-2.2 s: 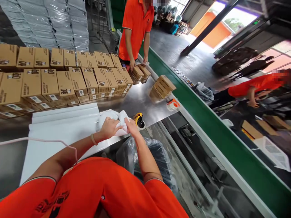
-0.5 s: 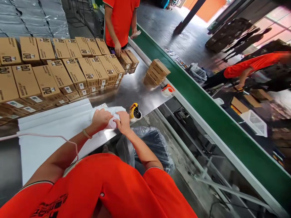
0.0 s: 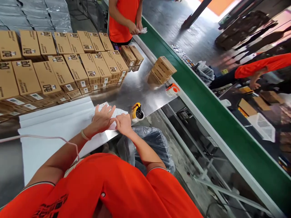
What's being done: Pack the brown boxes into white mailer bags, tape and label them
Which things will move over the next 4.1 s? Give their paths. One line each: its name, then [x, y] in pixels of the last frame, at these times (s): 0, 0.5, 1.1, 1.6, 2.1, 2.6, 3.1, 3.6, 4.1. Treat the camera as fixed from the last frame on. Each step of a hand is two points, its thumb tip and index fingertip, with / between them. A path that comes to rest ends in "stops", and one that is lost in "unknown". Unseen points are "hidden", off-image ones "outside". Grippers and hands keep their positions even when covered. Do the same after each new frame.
white mailer bag parcel: [111, 119] [110, 118] [112, 113] [112, 110] [114, 110] [114, 117] [120, 120] [118, 117] [117, 119]
yellow tape dispenser: [137, 113] [137, 113] [137, 113] [137, 113] [137, 113] [138, 112] [139, 112] [152, 110] [132, 113]
left hand: [114, 117]/[115, 109] [113, 111]/[113, 107] [113, 100]/[111, 99] [113, 91]/[112, 94] [115, 93]/[114, 96] [119, 108]/[119, 108] [125, 113]/[124, 111] [122, 109]/[121, 109] [117, 95]/[117, 96]
right hand: [113, 118]/[116, 123] [113, 110]/[117, 109] [126, 99]/[125, 100] [113, 124]/[113, 123] [110, 123]/[108, 118] [136, 119]/[138, 116] [134, 117]/[135, 116] [158, 116]/[152, 114] [140, 119]/[137, 117]

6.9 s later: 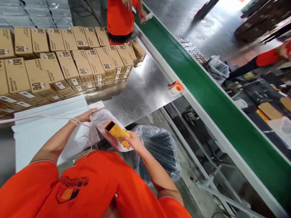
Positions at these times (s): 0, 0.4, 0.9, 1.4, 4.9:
white mailer bag parcel: [110, 129] [113, 133] [111, 130] [126, 132] [106, 128]
yellow tape dispenser: [117, 134] [116, 131] [131, 149] [146, 149] [138, 108]
left hand: [97, 121]/[100, 109] [101, 128]/[112, 115] [101, 128]/[109, 116] [123, 138]/[129, 118] [93, 131]/[93, 125]
right hand: [120, 136]/[123, 138] [121, 138]/[124, 140] [135, 155]/[138, 157] [151, 156]/[149, 156] [137, 112]/[136, 115]

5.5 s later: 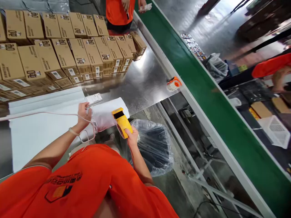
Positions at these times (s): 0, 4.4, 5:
white mailer bag parcel: [107, 114] [107, 116] [122, 106]
left hand: [93, 108]/[90, 104] [108, 104]/[102, 108] [112, 105]/[111, 100]
right hand: [124, 128]/[127, 131] [116, 124]/[115, 127] [132, 115]/[131, 118]

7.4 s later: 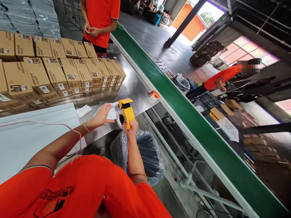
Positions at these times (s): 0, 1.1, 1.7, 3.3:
white mailer bag parcel: [107, 114] [110, 126] [108, 122] [106, 122]
yellow tape dispenser: [126, 114] [126, 131] [117, 138] [115, 148]
left hand: [114, 119]/[114, 108] [119, 112]/[115, 112] [112, 120]/[111, 121] [102, 107]/[101, 108]
right hand: [130, 120]/[127, 120] [128, 138]/[127, 139] [119, 142]/[119, 144] [115, 151]/[116, 154]

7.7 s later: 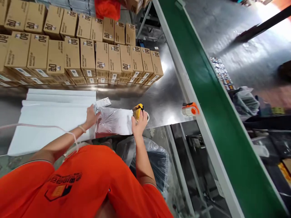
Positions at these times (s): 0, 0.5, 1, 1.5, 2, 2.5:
printed shipping label: [104, 102] [107, 98] [113, 110] [112, 117] [111, 121] [115, 125]
left hand: [101, 112]/[97, 108] [108, 99]/[105, 98] [114, 114]/[113, 113] [114, 121]/[113, 118] [114, 125]/[113, 120] [122, 124]/[120, 121]
right hand: [130, 117]/[137, 111] [114, 121]/[119, 113] [126, 111]/[124, 110] [125, 112]/[125, 114] [124, 117]/[126, 120] [118, 122]/[121, 123]

